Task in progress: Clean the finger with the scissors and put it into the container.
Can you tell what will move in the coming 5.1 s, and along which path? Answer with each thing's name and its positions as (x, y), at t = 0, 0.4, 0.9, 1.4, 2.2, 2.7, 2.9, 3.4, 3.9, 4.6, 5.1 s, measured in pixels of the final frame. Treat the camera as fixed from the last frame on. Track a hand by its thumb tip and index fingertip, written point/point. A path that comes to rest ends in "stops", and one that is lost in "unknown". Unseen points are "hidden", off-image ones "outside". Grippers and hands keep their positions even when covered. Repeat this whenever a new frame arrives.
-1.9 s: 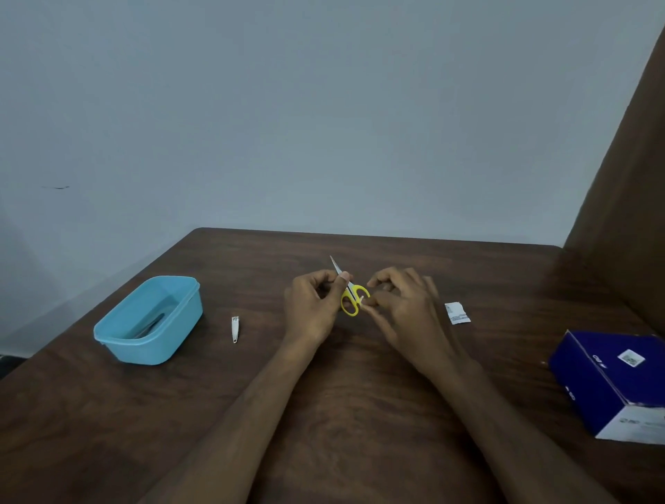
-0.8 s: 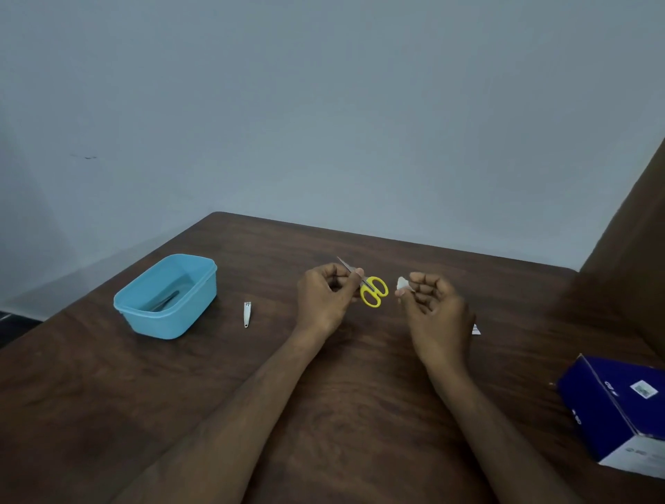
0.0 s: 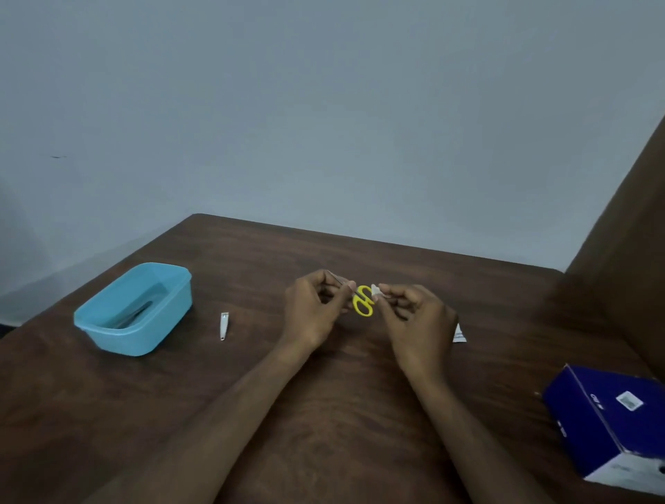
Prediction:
small yellow-handled scissors: (357, 295) (363, 291) (358, 293) (361, 292) (362, 295) (379, 305) (373, 304) (363, 306) (367, 298) (342, 277) (355, 281)
small white wipe: (376, 292) (367, 294) (360, 307) (369, 296) (377, 302) (384, 290) (378, 289) (379, 293) (380, 297) (373, 295) (353, 295)
left hand: (350, 284)/(341, 296) (356, 282)/(351, 293) (349, 278)/(344, 292) (353, 279)/(348, 293) (353, 280)/(351, 293) (374, 288)/(371, 298) (371, 287)/(367, 295) (365, 284)/(367, 282) (362, 277)/(368, 284) (332, 263)/(341, 269) (345, 262)/(349, 275)
right hand: (377, 295)/(381, 289) (365, 299)/(368, 302) (365, 314)/(368, 310) (385, 302)/(378, 298) (385, 306)/(379, 305) (392, 301)/(382, 294) (379, 291)/(373, 298) (367, 296)/(360, 306) (384, 291)/(376, 300) (376, 300)/(374, 308) (358, 304)/(347, 293)

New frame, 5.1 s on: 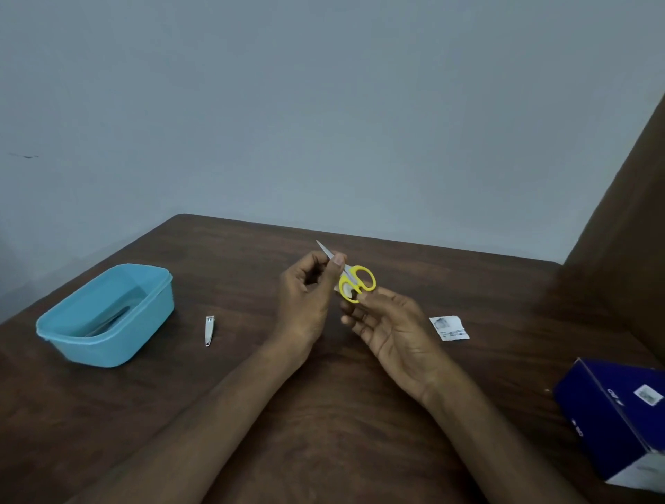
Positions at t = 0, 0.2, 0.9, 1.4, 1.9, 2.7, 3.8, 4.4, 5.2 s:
small yellow-handled scissors: (350, 276) (356, 276) (358, 267) (358, 274) (331, 261) (365, 290) (388, 284) (382, 292) (382, 299)
small white wipe: (348, 292) (350, 294) (373, 284) (353, 286) (377, 285) (371, 296) (385, 276) (398, 270) (426, 267)
left hand: (339, 257)/(343, 270) (343, 258)/(348, 270) (334, 254)/(343, 264) (344, 259)/(351, 268) (313, 247)/(323, 261) (352, 270)/(356, 292) (378, 289)/(375, 276) (378, 303)/(380, 296) (373, 303)/(370, 310)
right hand: (354, 301)/(342, 289) (349, 302)/(345, 295) (361, 289)/(364, 286) (352, 306)/(347, 290) (379, 290)/(379, 291) (371, 301)/(371, 303) (385, 285)/(384, 283) (399, 276)/(398, 276) (411, 272)/(412, 269)

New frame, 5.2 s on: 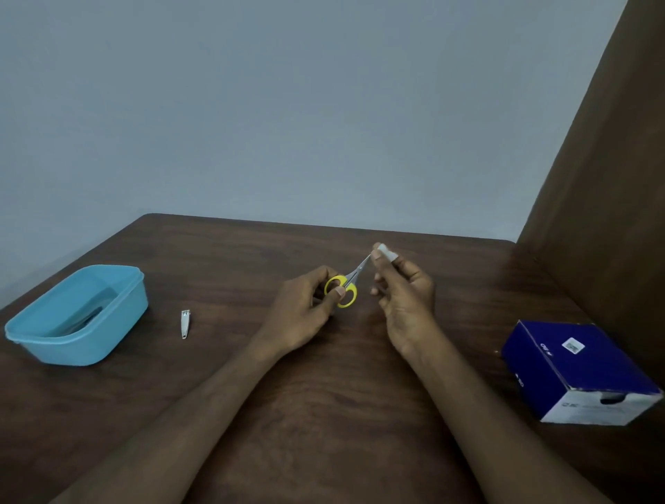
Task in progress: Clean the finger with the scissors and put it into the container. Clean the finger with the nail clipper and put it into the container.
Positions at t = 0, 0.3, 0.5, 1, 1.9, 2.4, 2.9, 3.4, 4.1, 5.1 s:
small yellow-handled scissors: (347, 284) (343, 277) (344, 279) (334, 285) (72, 285) (50, 318) hidden hidden hidden hidden
small white wipe: (386, 251) (361, 270) (361, 272) (351, 283) (199, 323) (209, 321) (209, 320) (234, 309) (336, 280) (322, 282)
silver nail clipper: (185, 323) (185, 323) (185, 323) (185, 323) (185, 323) (185, 323) (185, 323) (229, 308) (294, 286) (323, 286)
left hand: (339, 288)/(337, 295) (337, 284)/(333, 290) (341, 285)/(336, 288) (341, 293)/(332, 292) (85, 292)/(56, 301) (66, 303)/(15, 293) (63, 308)/(49, 286) (180, 334)/(189, 315) (294, 279)/(292, 268) (321, 281)/(318, 276)
right hand: (372, 257)/(374, 254) (358, 270)/(354, 273) (355, 271)/(353, 278) (342, 288)/(345, 283) (189, 330)/(192, 333) (197, 321)/(202, 324) (195, 317)/(201, 322) (231, 303)/(228, 318) (328, 284)/(336, 276) (319, 307)/(322, 262)

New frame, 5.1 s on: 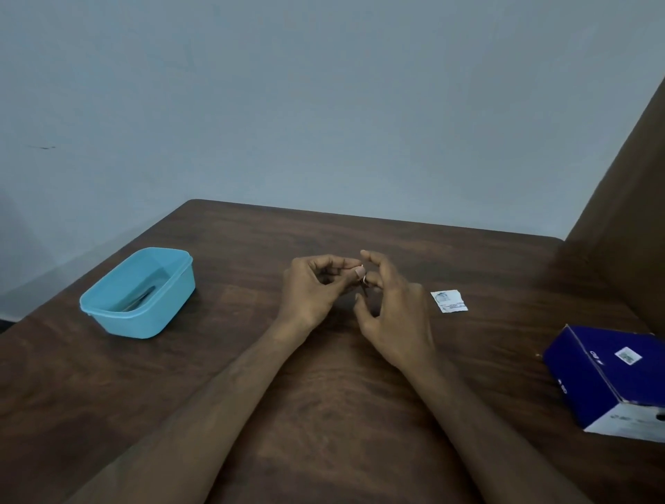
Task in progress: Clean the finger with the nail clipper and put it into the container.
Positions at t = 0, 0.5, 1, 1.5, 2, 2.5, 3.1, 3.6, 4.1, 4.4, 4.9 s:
small white wipe: (362, 272) (358, 284) (363, 281) (372, 271) (370, 276) (371, 272) hidden hidden (392, 270) (385, 267) (364, 281)
left hand: (361, 272)/(358, 266) (351, 263)/(348, 257) (357, 264)/(349, 271) (361, 271)/(364, 263) (350, 263)/(352, 259) (353, 265)/(357, 258) (356, 266)/(358, 260) (360, 271)/(365, 265) stops
right hand: (358, 297)/(363, 253) (357, 295)/(366, 255) (363, 289)/(366, 261) (368, 276)/(380, 256) (383, 276)/(384, 267) (371, 279)/(375, 265) (380, 279)/(372, 273) (368, 280)/(367, 288) (387, 270)/(388, 262) (389, 269)/(395, 253) (370, 282)/(369, 265)

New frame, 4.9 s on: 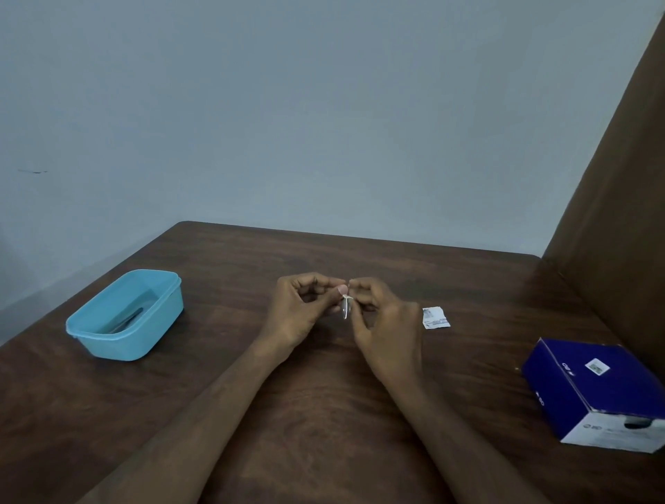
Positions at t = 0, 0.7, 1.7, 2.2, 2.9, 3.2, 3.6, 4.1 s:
small white wipe: (348, 299) (358, 303) (366, 291) (372, 285) (364, 286) (362, 288) (370, 295) (357, 299)
silver nail clipper: (345, 302) (353, 304) (353, 292) (348, 288) (352, 288) (354, 292) (353, 287) (344, 293)
right hand: (354, 300)/(353, 284) (359, 301)/(362, 293) (359, 294)/(374, 281) (372, 280)/(384, 276) (362, 286)/(362, 280) (360, 287)/(363, 280) (365, 292)/(366, 276) (356, 290)/(360, 292)

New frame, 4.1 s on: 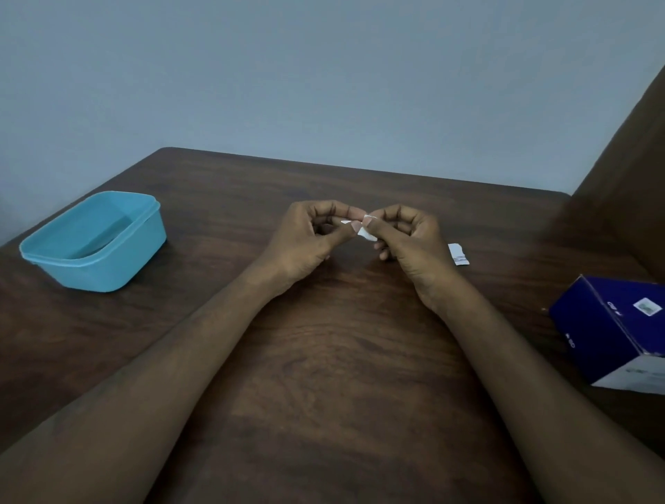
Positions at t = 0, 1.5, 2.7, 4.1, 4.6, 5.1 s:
small white wipe: (367, 232) (361, 237) (372, 215) (381, 221) (371, 209) (372, 217)
silver nail clipper: (352, 223) (351, 209) (366, 222) (367, 212) (367, 215) (374, 222)
left hand: (357, 223)/(361, 218) (344, 202)/(345, 185) (361, 231)/(372, 224) (355, 221)/(366, 217) (354, 223)/(366, 210) (354, 228)/(366, 212)
right hand: (366, 220)/(370, 224) (358, 233)/(365, 225) (372, 211)/(387, 203) (381, 211)/(380, 213) (368, 223)/(370, 215) (371, 225)/(372, 226)

